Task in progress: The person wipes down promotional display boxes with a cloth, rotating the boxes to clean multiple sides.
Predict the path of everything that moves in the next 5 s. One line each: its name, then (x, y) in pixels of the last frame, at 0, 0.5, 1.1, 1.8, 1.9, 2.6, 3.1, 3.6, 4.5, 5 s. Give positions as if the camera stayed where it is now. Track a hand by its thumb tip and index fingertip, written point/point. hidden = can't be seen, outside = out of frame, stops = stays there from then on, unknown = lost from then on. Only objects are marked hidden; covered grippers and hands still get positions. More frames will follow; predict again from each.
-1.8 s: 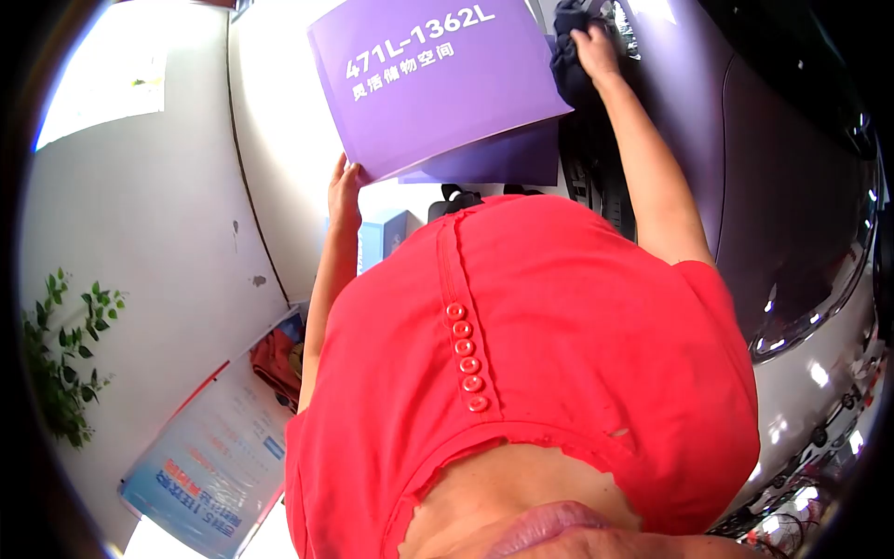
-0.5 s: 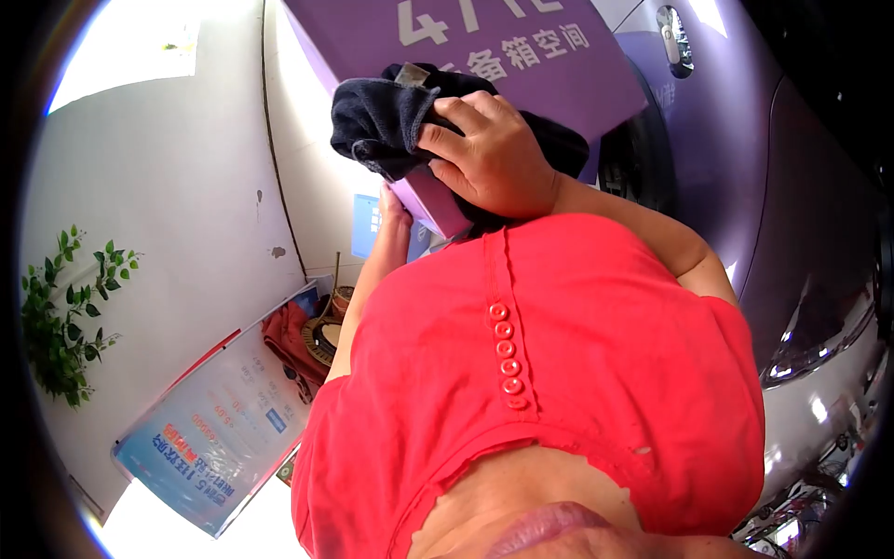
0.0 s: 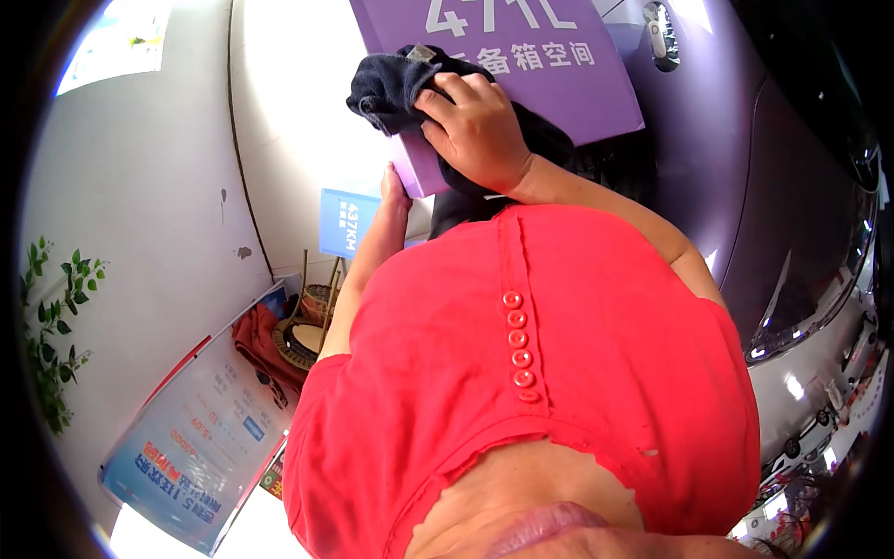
purple display box with white lettering: (496, 70) (476, 79) (487, 80) (490, 75) (492, 80) (472, 64) (466, 47) (470, 40) (463, 47) (463, 47)
dark navy cloth: (433, 105) (419, 126) (529, 53) (465, 117) (538, 72) (468, 70) (504, 25) (427, 55) (423, 100) (364, 30)
left hand: (392, 157)/(410, 146) (373, 156)/(402, 138) (402, 143)/(397, 137) (401, 139)/(409, 132) (401, 138)/(406, 131) (403, 138)/(398, 131) (432, 130)/(402, 134) (432, 130)/(400, 133) (457, 144)/(403, 123) (457, 141)/(398, 128)
right hand: (429, 122)/(421, 99) (413, 141)/(402, 128) (556, 59)/(550, 45) (504, 116)/(487, 104) (572, 80)/(561, 62) (484, 57)/(479, 39) (486, 33)/(500, 8) (423, 80)/(423, 53) (427, 130)/(417, 106) (328, 19)/(330, 5)

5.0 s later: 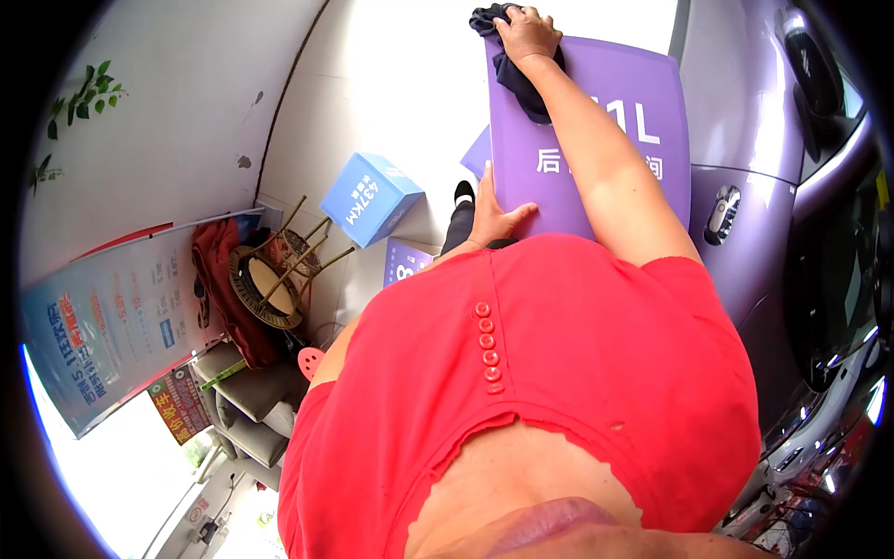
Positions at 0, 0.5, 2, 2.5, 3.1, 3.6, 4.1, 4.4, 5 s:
purple display box with white lettering: (587, 137) (593, 143) (590, 137) (598, 141) stops
dark navy cloth: (517, 59) (574, 195) (597, 77) (581, 76) (611, 135) (664, 105) (574, 76) (668, 109) (647, 254)
right hand: (498, 27)/(505, 15) (564, 223)/(578, 203) (588, 75)/(604, 64) (557, 68)/(564, 59) (598, 145)/(608, 139) (655, 84)/(668, 82) (560, 73)/(560, 62) (669, 84)/(682, 80) (661, 255)/(664, 241)

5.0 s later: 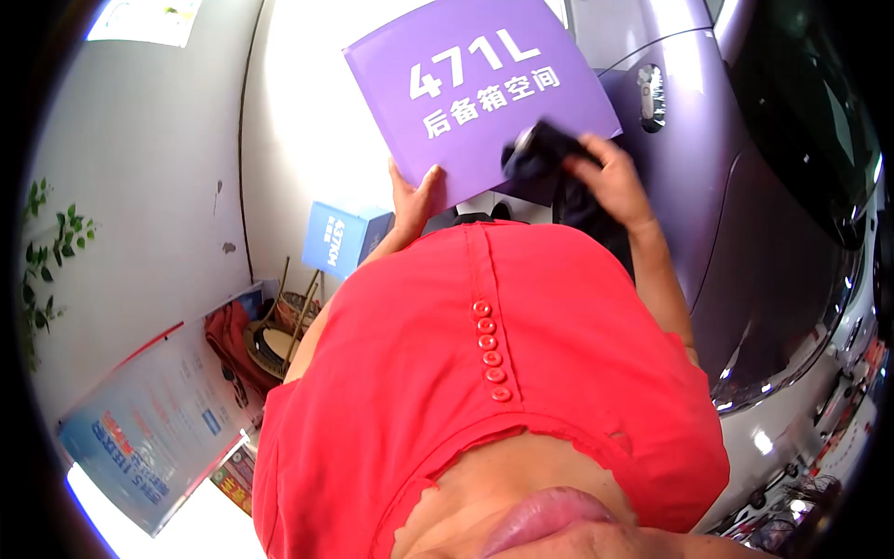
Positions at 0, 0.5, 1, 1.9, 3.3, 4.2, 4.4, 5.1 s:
purple display box with white lettering: (479, 87) (467, 80) (461, 81) (484, 85) (500, 108) (484, 76) (477, 79) (472, 90)
dark navy cloth: (556, 165) (539, 46) (405, 51) (541, 43) (529, 107) (597, 68) (603, 68) (583, 131)
left hand: (432, 168)/(397, 150) (425, 153)/(393, 141) (425, 155)/(393, 146) (427, 157)/(411, 144) (419, 124)/(422, 125) (415, 129)/(403, 125) (401, 118)/(390, 112) (398, 162)/(398, 151)
right hand: (569, 158)/(570, 144) (511, 42)/(528, 17) (360, 62)/(350, 48) (511, 47)/(525, 20) (516, 140)/(531, 122) (585, 38)/(611, 26) (581, 30)/(588, 36) (577, 128)/(582, 116)

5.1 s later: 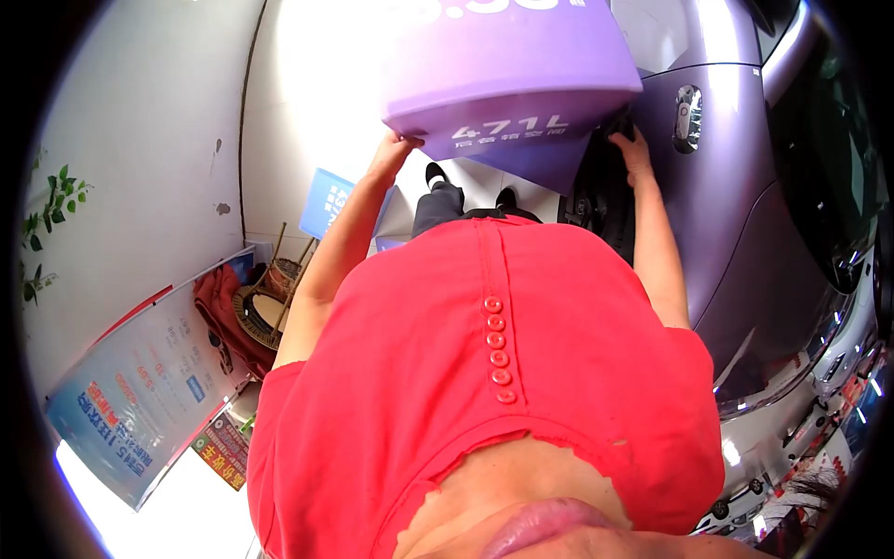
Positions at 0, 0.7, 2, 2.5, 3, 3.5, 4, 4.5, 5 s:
purple display box with white lettering: (510, 77) (487, 80) (549, 44) (546, 35) (519, 59) (515, 56) (517, 64) (524, 58) (526, 58)
dark navy cloth: (615, 137) (631, 85) (474, 105) (531, 58) (555, 78) outside (397, 112) (553, 24) outside
left hand: (421, 142)/(422, 130) (359, 127)/(371, 116) (423, 113)/(426, 106) (466, 91)/(445, 82) (444, 127)/(404, 109) (457, 130)/(415, 103) (459, 137)/(432, 114) (475, 132)/(424, 103) (472, 131)/(423, 100)
right hand: (611, 134)/(615, 121) (616, 99)/(632, 83) (499, 100)/(495, 75) (535, 92)/(550, 70) (573, 65)/(584, 54) outside (416, 113)/(403, 89) (498, 36)/(524, 3) (452, 5)/outside

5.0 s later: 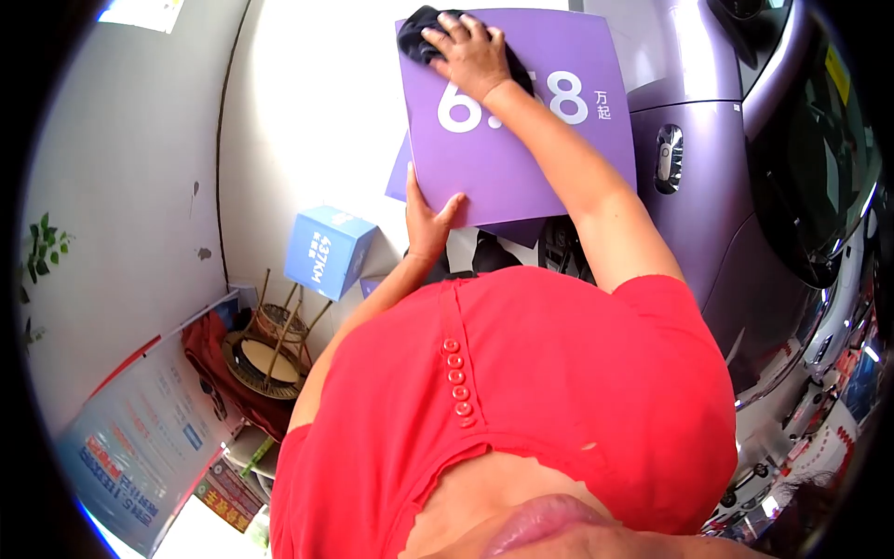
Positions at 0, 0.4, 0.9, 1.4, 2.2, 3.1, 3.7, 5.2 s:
purple display box with white lettering: (514, 115) (519, 111) (533, 117) (530, 137) (532, 130) (533, 114) (495, 108) (504, 151)
dark navy cloth: (450, 42) (600, 50) (524, 186) (593, 146) (606, 136) (615, 112) (568, 209) (443, 188)
left hand: (462, 193)/(411, 162) (464, 190)/(411, 162) (448, 184)/(413, 159) (431, 178)/(419, 154) (410, 123)/(406, 114) (410, 96)/(420, 101) (360, 153)/(375, 150) (380, 181)/(393, 168)
right hand: (437, 57)/(431, 29) (589, 39)/(607, 23) (514, 225)/(513, 199) (581, 109)/(588, 88) (601, 128)/(620, 105) (628, 84)/(622, 92) (576, 208)/(590, 178) (469, 207)/(458, 172)

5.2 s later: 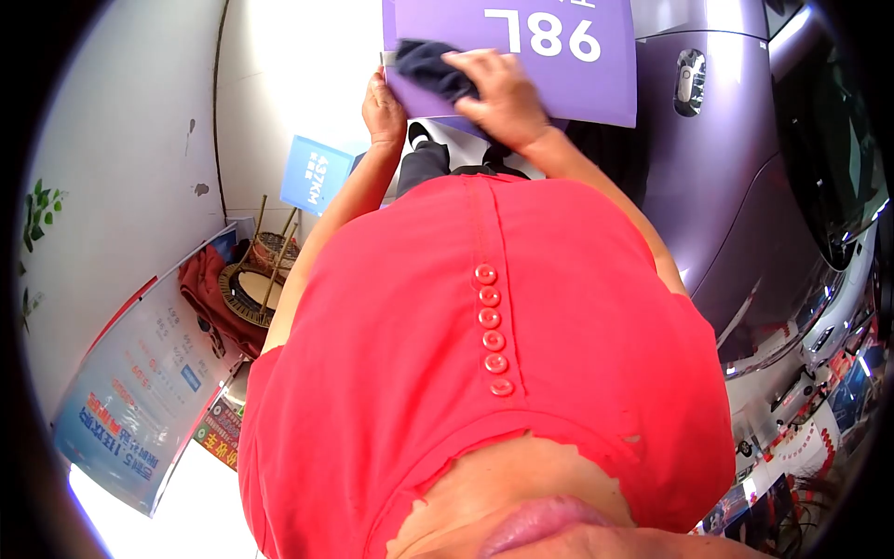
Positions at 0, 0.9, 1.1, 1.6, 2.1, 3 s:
purple display box with white lettering: (510, 45) (498, 15) (497, 7) (496, 5) (505, 14) (501, 15)
dark navy cloth: (440, 73) outside outside outside outside outside
left hand: (373, 76)/(390, 67) (394, 75)/(390, 62) (406, 75)/(383, 60) stops
right hand: (469, 95)/(457, 56) outside outside outside outside outside

